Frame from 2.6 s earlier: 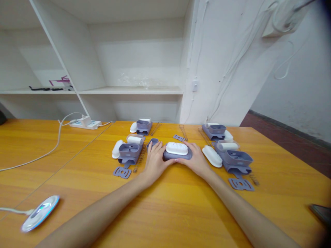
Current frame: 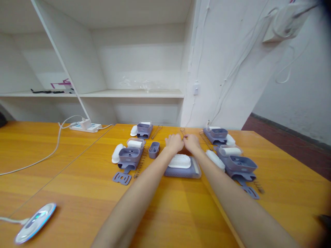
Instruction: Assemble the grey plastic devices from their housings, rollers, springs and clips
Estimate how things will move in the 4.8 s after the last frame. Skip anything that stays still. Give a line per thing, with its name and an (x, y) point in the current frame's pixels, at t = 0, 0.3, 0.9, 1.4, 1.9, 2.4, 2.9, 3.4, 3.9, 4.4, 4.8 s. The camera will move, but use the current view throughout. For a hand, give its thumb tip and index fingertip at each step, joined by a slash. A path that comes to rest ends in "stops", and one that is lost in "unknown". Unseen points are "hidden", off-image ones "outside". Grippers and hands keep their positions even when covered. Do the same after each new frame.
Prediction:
grey housing with white brush top: (182, 167) (182, 167) (182, 167) (182, 167) (182, 167) (182, 167) (182, 167) (182, 167) (181, 159) (182, 140) (180, 142)
flat grey slotted clip plate: hidden hidden hidden (181, 140) (177, 133) (178, 136) (177, 136) (177, 148) (183, 146) (183, 129) (178, 127)
metal coil spring: (184, 133) (184, 133) hidden hidden (191, 131) (198, 128) (194, 132) (200, 122) (203, 121) (203, 128) (195, 133)
left hand: (181, 140)/(180, 140) (180, 145)/(181, 144) (181, 144)/(182, 144) (180, 141)/(182, 139) (178, 133)/(176, 131) (178, 136)/(178, 133) (176, 138)/(178, 132) (178, 147)/(177, 147) (183, 168)/(181, 150) (185, 144)/(185, 133) (175, 130)/(179, 126)

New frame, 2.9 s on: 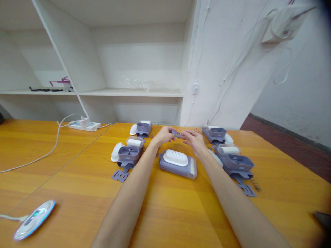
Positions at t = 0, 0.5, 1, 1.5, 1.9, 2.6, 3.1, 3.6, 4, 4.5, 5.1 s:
grey housing with white brush top: (178, 164) (178, 164) (180, 158) (181, 139) (179, 141) stops
flat grey slotted clip plate: (176, 134) (175, 147) (181, 145) (181, 128) (176, 126) (177, 134) (178, 134) (180, 133) stops
metal coil spring: (193, 130) (197, 121) (200, 120) (200, 127) (192, 132) (197, 124) stops
left hand: (175, 137)/(177, 131) (177, 145)/(176, 146) (181, 166)/(180, 149) (183, 143)/(184, 132) (174, 129)/(178, 126) (178, 129)/(180, 127) (179, 131)/(179, 125) stops
right hand: (184, 132)/(184, 132) (192, 130)/(191, 129) (194, 129)/(193, 127) (192, 128)/(191, 128) (194, 127)/(192, 129) (184, 127)/(185, 128) (181, 131)/(182, 128) (183, 128)/(185, 129) stops

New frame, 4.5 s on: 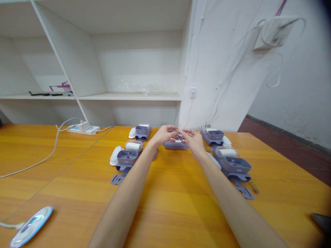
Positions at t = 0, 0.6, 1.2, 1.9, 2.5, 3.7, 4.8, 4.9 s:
metal coil spring: (195, 129) (196, 128) (195, 127) (193, 131) (192, 129) (188, 125) (184, 126) (186, 128)
left hand: (179, 134)/(179, 130) (179, 134)/(179, 128) (179, 134)/(178, 129) (177, 134)/(176, 129) (177, 136)/(177, 130) (176, 141)/(181, 135) stops
right hand: (181, 131)/(183, 131) (181, 130)/(182, 131) (180, 130)/(182, 131) (177, 135)/(181, 133) (178, 138)/(178, 132) (177, 141)/(178, 135) (179, 142)/(178, 138) (179, 142)/(178, 138)

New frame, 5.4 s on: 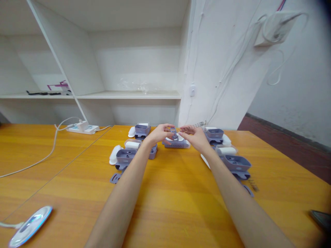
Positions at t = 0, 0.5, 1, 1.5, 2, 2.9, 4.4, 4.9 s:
metal coil spring: (193, 127) (192, 127) (190, 127) (189, 126) (188, 126) (189, 132) (185, 136) (188, 137)
right hand: (179, 133)/(180, 129) (179, 133)/(180, 131) (179, 132)/(180, 130) (179, 133)/(180, 131) (178, 134)/(179, 132) (177, 138)/(180, 135) (176, 140)/(174, 136) (177, 140)/(175, 136)

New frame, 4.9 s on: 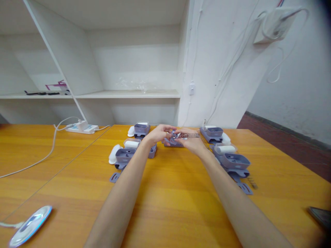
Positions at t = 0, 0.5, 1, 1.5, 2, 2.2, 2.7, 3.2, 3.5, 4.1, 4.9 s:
flat grey slotted clip plate: (173, 136) (173, 135) (174, 134) (175, 133) (180, 127) (180, 128) (188, 125) (189, 121) (193, 116) (193, 118) (197, 124)
metal coil spring: (187, 136) (188, 132) (191, 124) (177, 116) (163, 122) (162, 124) (174, 126) (177, 123) (181, 126) (185, 129) (187, 133)
small grey oval cup: (153, 152) (153, 152) (153, 152) (153, 152) (153, 152) (153, 152) (153, 152) (153, 152) (161, 153) (178, 146) (177, 142)
left hand: (174, 137)/(178, 130) (175, 135)/(177, 128) (175, 130)/(175, 126) (172, 129)/(170, 127) (180, 131)/(179, 134) (181, 133)/(179, 136) (159, 142)/(156, 139) (156, 154)/(159, 145) (161, 158)/(164, 148) (180, 146)/(179, 143) (179, 142)/(177, 137)
right hand: (176, 139)/(174, 135) (176, 136)/(176, 131) (179, 131)/(180, 127) (173, 136)/(173, 133) (178, 129)/(177, 127) (178, 130)/(178, 128) (186, 124)/(188, 126) (187, 122)/(189, 123) (195, 117)/(195, 117) (191, 119)/(193, 116) (175, 136)/(175, 137)

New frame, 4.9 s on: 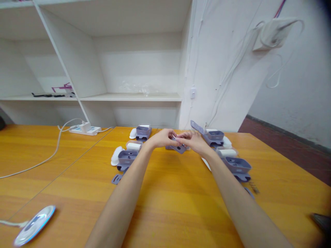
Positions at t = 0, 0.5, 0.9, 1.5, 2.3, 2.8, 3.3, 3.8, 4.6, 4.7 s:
flat grey slotted clip plate: (198, 127) (205, 126) (207, 127) (203, 128) (205, 128) (205, 128) (203, 129) (201, 133) (204, 131) (204, 131)
metal coil spring: (188, 136) (193, 131) (193, 130) (190, 131) (191, 130) (191, 130) (190, 131) (187, 135) (191, 132) (189, 131)
small grey oval cup: (178, 145) (176, 138) (172, 134) (172, 134) (174, 134) (174, 132) (173, 133) (172, 136) (172, 131) (171, 131)
left hand: (180, 145)/(179, 139) (178, 132)/(176, 130) (172, 122)/(174, 129) (171, 123)/(176, 127) (174, 121)/(177, 123) (178, 120)/(179, 121) (174, 120)/(176, 125) (175, 124)/(177, 130) (175, 120)/(176, 121) (172, 119)/(174, 120)
right hand: (177, 139)/(176, 140) (180, 135)/(181, 133) (178, 132)/(180, 131) (177, 132)/(179, 131) (177, 130)/(180, 132) (177, 130)/(179, 132) (176, 133)/(177, 132) (175, 137)/(175, 134) (176, 131)/(177, 131) (176, 130)/(176, 132)

